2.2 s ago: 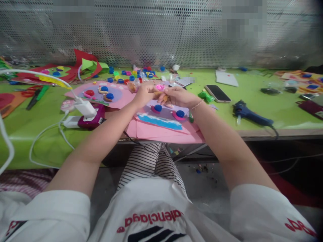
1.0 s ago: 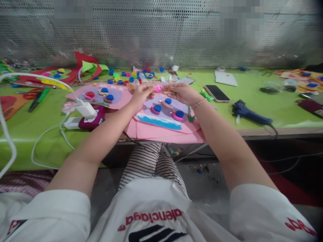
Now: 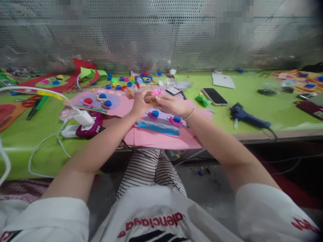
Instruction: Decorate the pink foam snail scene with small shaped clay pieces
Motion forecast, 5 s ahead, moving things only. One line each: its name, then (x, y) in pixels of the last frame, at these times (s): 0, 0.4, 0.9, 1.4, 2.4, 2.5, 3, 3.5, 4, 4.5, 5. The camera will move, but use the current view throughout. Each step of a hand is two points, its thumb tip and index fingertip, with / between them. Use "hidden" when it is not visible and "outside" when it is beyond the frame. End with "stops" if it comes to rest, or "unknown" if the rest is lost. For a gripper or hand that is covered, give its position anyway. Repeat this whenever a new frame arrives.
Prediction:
orange-brown clay lump: (153, 99) (153, 102) (153, 105) (158, 105) (158, 106) (160, 104) (161, 102) (159, 101) (158, 100) (156, 100) (154, 100)
left hand: (157, 103)/(154, 93) (155, 103)/(159, 101) (158, 108)/(156, 110) (156, 99)/(158, 104) (160, 113)/(157, 105) (159, 110)/(158, 104) (156, 103)/(162, 102) (159, 105)/(159, 100) (161, 103)/(161, 97) (160, 105)/(158, 105) (153, 97)/(154, 98)
right hand: (154, 98)/(147, 101) (154, 106)/(145, 103) (155, 105)/(147, 97) (159, 98)/(150, 94) (163, 99)/(152, 94) (163, 96)/(152, 93) (168, 87)/(154, 86) (161, 102)/(157, 97) (159, 96)/(158, 98) (156, 105)/(149, 101) (168, 85)/(153, 91)

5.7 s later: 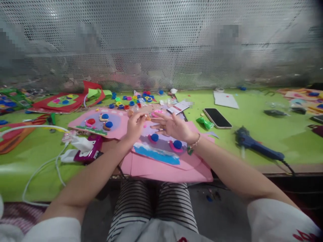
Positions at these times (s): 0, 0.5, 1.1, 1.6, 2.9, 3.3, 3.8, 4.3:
orange-brown clay lump: (148, 118) (155, 122) (158, 125) (154, 121) hidden hidden hidden hidden
left hand: (147, 115)/(149, 114) (156, 123)/(159, 120) (158, 126)/(161, 120) (156, 124)/(158, 119) (144, 125)/(149, 124) (143, 123)/(146, 120) (142, 122)/(141, 119) (138, 125)/(139, 124)
right hand: (171, 110)/(153, 113) (177, 107)/(155, 109) (176, 107)/(154, 111) (163, 117)/(154, 117) (177, 117)/(172, 117) (173, 121)/(177, 123) (177, 122)/(181, 122) (179, 122)/(183, 122)

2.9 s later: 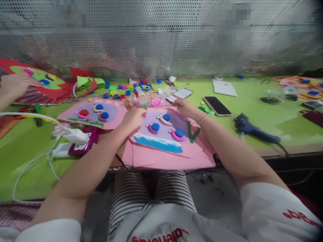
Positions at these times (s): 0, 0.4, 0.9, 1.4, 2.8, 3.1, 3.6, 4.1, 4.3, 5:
left hand: (143, 116)/(148, 114) (142, 113)/(145, 110) (141, 112)/(139, 109) (136, 116)/(137, 114) (161, 119)/(159, 111) (160, 118)/(160, 113) (162, 119)/(161, 117) (161, 119)/(159, 118) (161, 120)/(159, 119) (160, 121)/(157, 122)
right hand: (177, 106)/(172, 107) (173, 111)/(176, 112) (177, 111)/(181, 112) (179, 111)/(183, 111) (162, 118)/(158, 114) (161, 116)/(160, 116) (162, 115)/(166, 120) (163, 117)/(163, 120) (163, 116)/(164, 121) (160, 118)/(161, 122)

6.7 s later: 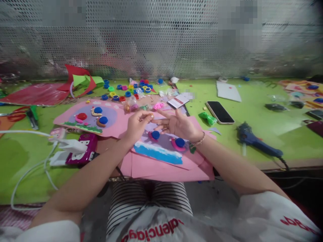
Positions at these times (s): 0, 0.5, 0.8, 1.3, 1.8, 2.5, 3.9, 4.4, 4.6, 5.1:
orange-brown clay lump: (150, 117) (154, 119) (156, 127) (157, 127) (155, 128) (151, 122) (152, 119) (158, 126) (159, 124) (161, 125)
left hand: (153, 116)/(152, 115) (153, 114)/(155, 116) (161, 124)/(157, 127) (160, 122)/(161, 121) (161, 122)/(155, 126) (155, 116)/(154, 116) (157, 121)/(155, 117) (162, 126)/(162, 124) (164, 132)/(166, 125) (162, 127)/(163, 123)
right hand: (174, 107)/(155, 110) (166, 118)/(165, 124) (164, 121)/(167, 130) (162, 124)/(166, 132) (162, 127)/(164, 133) (162, 125)/(164, 133) (162, 125)/(167, 132) (161, 127)/(166, 130) (163, 122)/(167, 127) (162, 124)/(166, 129)

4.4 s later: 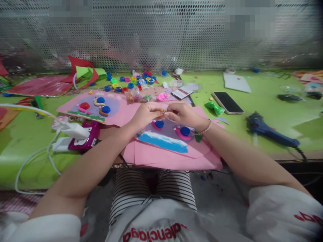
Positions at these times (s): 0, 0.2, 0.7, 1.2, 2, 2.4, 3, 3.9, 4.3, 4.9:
orange-brown clay lump: (162, 114) (164, 111) (165, 112) (161, 113) (144, 104) (144, 103) (145, 103) (145, 105) (149, 105) (160, 111)
left hand: (167, 113)/(167, 112) (169, 118)/(171, 111) (166, 113)/(167, 110) (169, 120)/(167, 114) (149, 99)/(145, 102) (150, 98)/(147, 102) (146, 94)/(147, 100) (145, 89)/(149, 102) (151, 98)/(152, 102) (162, 101)/(167, 106)
right hand: (165, 114)/(171, 118) (168, 109)/(172, 115) (167, 110)/(171, 116) (165, 113)/(175, 121) (169, 105)/(175, 119) (171, 102)/(175, 116) (171, 102)/(175, 116) (171, 103)/(174, 116) (171, 102)/(175, 115) (165, 116)/(166, 113)

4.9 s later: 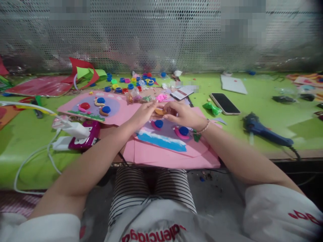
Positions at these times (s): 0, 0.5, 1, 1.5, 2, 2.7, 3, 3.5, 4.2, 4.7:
orange-brown clay lump: (159, 111) (162, 111) (161, 112) (158, 107) (159, 111) (146, 102) (147, 103) (149, 104) stops
left hand: (161, 101)/(166, 107) (164, 111)/(166, 106) (167, 117)/(169, 112) (163, 111)/(164, 108) (166, 117)/(168, 110) (154, 102)/(153, 100) (154, 103)/(154, 101) (153, 103)/(154, 102) (156, 105)/(156, 103) (156, 103)/(156, 104)
right hand: (164, 116)/(165, 113) (168, 108)/(169, 110) (166, 110)/(173, 119) (166, 111)/(167, 112) (164, 111)/(172, 120) (169, 105)/(166, 103) (168, 107)/(169, 106) (167, 106)/(166, 103) (168, 110)/(168, 107) (167, 111)/(167, 106)

